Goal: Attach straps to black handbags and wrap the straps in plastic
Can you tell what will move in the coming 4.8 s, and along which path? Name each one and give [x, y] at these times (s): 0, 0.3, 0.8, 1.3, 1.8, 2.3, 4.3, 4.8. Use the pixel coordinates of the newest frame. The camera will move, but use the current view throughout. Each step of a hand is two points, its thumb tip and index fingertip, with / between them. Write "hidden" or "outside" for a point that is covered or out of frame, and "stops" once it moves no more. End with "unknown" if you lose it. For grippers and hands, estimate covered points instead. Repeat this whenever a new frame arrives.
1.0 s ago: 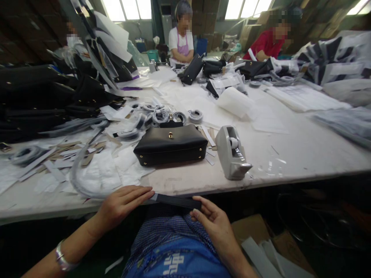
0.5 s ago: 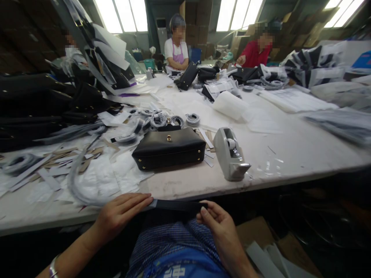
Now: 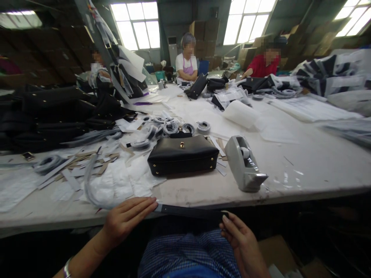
black leather strap: [165, 209] [164, 208] [169, 205] [165, 218] [165, 218] [171, 219] [152, 188] [152, 163]
translucent plastic sleeve: [103, 205] [100, 206] [103, 208] [101, 211] [101, 210] [103, 209] [110, 192] [106, 189]
left hand: [142, 212]/[156, 205] [142, 211]/[155, 204] [151, 208]/[161, 205] [160, 207]/[147, 219] [159, 207]/[146, 220] [164, 207]/[153, 219] [177, 185]/[177, 184] [161, 156]/[162, 154]
right hand: [223, 218]/[223, 214] [221, 216]/[222, 212] [220, 213]/[219, 204] [214, 213]/[220, 232] [214, 213]/[223, 234] [214, 210]/[222, 230] unknown

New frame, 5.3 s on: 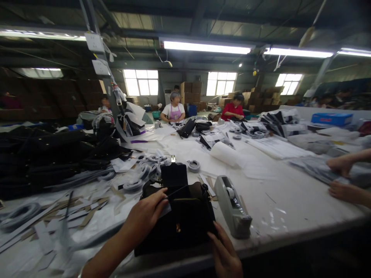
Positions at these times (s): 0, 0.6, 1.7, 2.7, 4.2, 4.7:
black handbag with gold clasp: [179, 220] [176, 216] [174, 206] [176, 212] stops
black leather strap: [161, 205] [162, 204] [164, 186] [173, 251] [174, 228] [177, 232]
translucent plastic sleeve: [101, 236] [100, 253] hidden [106, 240] hidden [94, 249]
left hand: [165, 201]/[169, 194] [173, 202]/[172, 205] [170, 187]/[175, 191] [163, 245]/[172, 238] [166, 231]/[171, 228] [156, 239]/[171, 230]
right hand: [215, 244]/[208, 234] [194, 198]/[191, 188] [188, 181]/[187, 188] [206, 231]/[201, 235] [203, 216]/[198, 221] [202, 224]/[199, 219]

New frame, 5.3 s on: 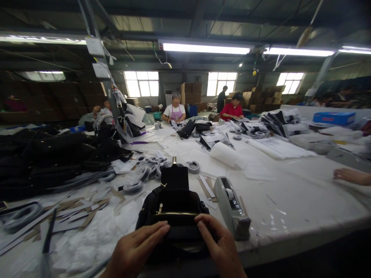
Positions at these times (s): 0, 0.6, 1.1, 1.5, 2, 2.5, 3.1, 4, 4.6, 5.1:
black handbag with gold clasp: [174, 214] [174, 214] [174, 214] [174, 214] [179, 220] [184, 220] [182, 218] [183, 226] [178, 234] [177, 234]
black leather strap: [175, 232] [167, 243] [167, 243] [181, 236] [189, 221] [191, 201] [198, 213] [198, 208] [199, 212] [200, 213]
translucent plastic sleeve: [99, 269] [151, 249] [154, 247] [171, 236] [182, 226] hidden hidden [165, 232] [152, 243] [162, 241]
left hand: [155, 239]/[167, 226] [155, 268]/[164, 242] [160, 241]/[160, 241] [179, 235]/[180, 233] [192, 215]/[187, 224] [199, 202]/[196, 204] [204, 213]/[194, 223] [205, 204]/[195, 211] [203, 211]/[196, 213] [204, 214]/[195, 221]
right hand: [200, 223]/[196, 221] [199, 226]/[196, 223] [199, 228]/[196, 223] [194, 225]/[191, 221] [206, 207]/[203, 193] [209, 204]/[205, 199] [221, 206]/[211, 203] [207, 218]/[206, 206] [203, 220]/[204, 210] [201, 222]/[203, 213]

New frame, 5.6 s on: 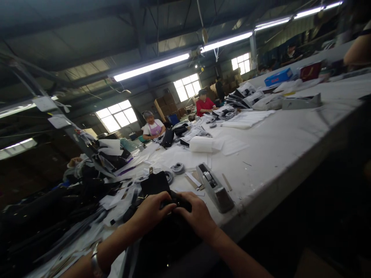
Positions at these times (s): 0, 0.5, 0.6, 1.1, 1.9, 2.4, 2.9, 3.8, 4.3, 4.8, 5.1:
black handbag with gold clasp: [165, 232] [166, 240] [165, 242] [166, 242] [166, 244] [166, 245] [167, 246] [172, 246] [172, 247] stops
black leather strap: [170, 205] [172, 209] [173, 211] [176, 213] [181, 213] [181, 212] [175, 217] [173, 220] [175, 222] [174, 225] [176, 225]
translucent plastic sleeve: [131, 259] hidden hidden hidden hidden hidden hidden [130, 277] outside outside outside
left hand: [174, 204]/[173, 202] [179, 216]/[180, 203] [180, 216]/[181, 204] [176, 217]/[176, 207] [176, 219]/[176, 209] [176, 220]/[175, 210] [176, 218]/[175, 211] [177, 226]/[173, 228] [179, 227]/[175, 226] [178, 230]/[174, 231] [180, 229]/[175, 230]
right hand: [176, 209]/[174, 197] [179, 213]/[179, 207] [179, 211]/[179, 209] [196, 208]/[199, 211] [218, 206]/[218, 206] [221, 206]/[220, 206] [182, 214]/[180, 211] [180, 223]/[178, 221] [182, 226]/[179, 219] [181, 229]/[180, 224] [182, 228]/[182, 226]

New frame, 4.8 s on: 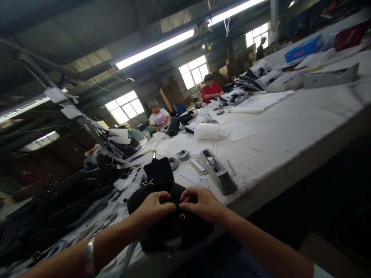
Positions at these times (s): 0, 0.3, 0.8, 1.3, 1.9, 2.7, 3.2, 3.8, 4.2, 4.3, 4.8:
black handbag with gold clasp: [172, 222] [172, 222] [171, 223] [170, 223] [172, 223] [169, 222] [171, 219] [172, 216] [167, 218] [159, 221] [155, 228]
black leather strap: [175, 202] [177, 203] [176, 204] [175, 205] [175, 209] [174, 214] [163, 200] [135, 217] [112, 202] [110, 198] [112, 188]
translucent plastic sleeve: [130, 253] [131, 252] [132, 253] [132, 254] [167, 208] [169, 215] [126, 242] [130, 227] [114, 201] [112, 198] [110, 188]
left hand: [178, 207]/[174, 207] [179, 206]/[175, 207] [179, 206]/[174, 208] [177, 210]/[177, 209] [177, 210]/[177, 206] [176, 217]/[178, 211] [164, 191]/[170, 189] [136, 217]/[144, 201] [111, 206]/[122, 194] [103, 200]/[120, 186] [120, 221]/[125, 203]
right hand: [181, 206]/[180, 202] [182, 206]/[182, 204] [182, 206]/[183, 204] [181, 209]/[182, 206] [181, 210]/[181, 206] [183, 217]/[180, 213] [181, 197]/[179, 195] [167, 183]/[169, 190] [157, 193]/[157, 181] [139, 196]/[138, 176] [131, 171]/[149, 183]

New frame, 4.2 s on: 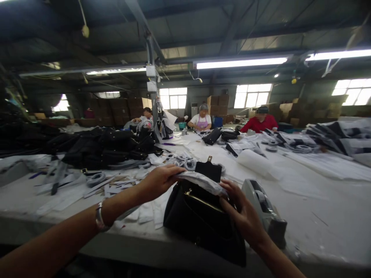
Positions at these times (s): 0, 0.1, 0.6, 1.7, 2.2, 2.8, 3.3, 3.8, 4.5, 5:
black handbag with gold clasp: [204, 220] [203, 218] [201, 223] [201, 223] [201, 223] [201, 223] [201, 223] [197, 234] [192, 231] [193, 235]
black leather strap: [180, 176] [189, 174] [191, 166] hidden [117, 72] hidden hidden [237, 201] [194, 183] [211, 181]
translucent plastic sleeve: [183, 176] [191, 175] [191, 166] hidden [219, 203] [201, 215] stops
left hand: [182, 180]/[190, 175] [185, 172]/[197, 169] [179, 196]/[183, 183] unknown
right hand: [223, 195]/[222, 184] [218, 190]/[216, 171] [235, 167]/[240, 186] [236, 145]/[225, 138] [187, 170]/[204, 189] unknown

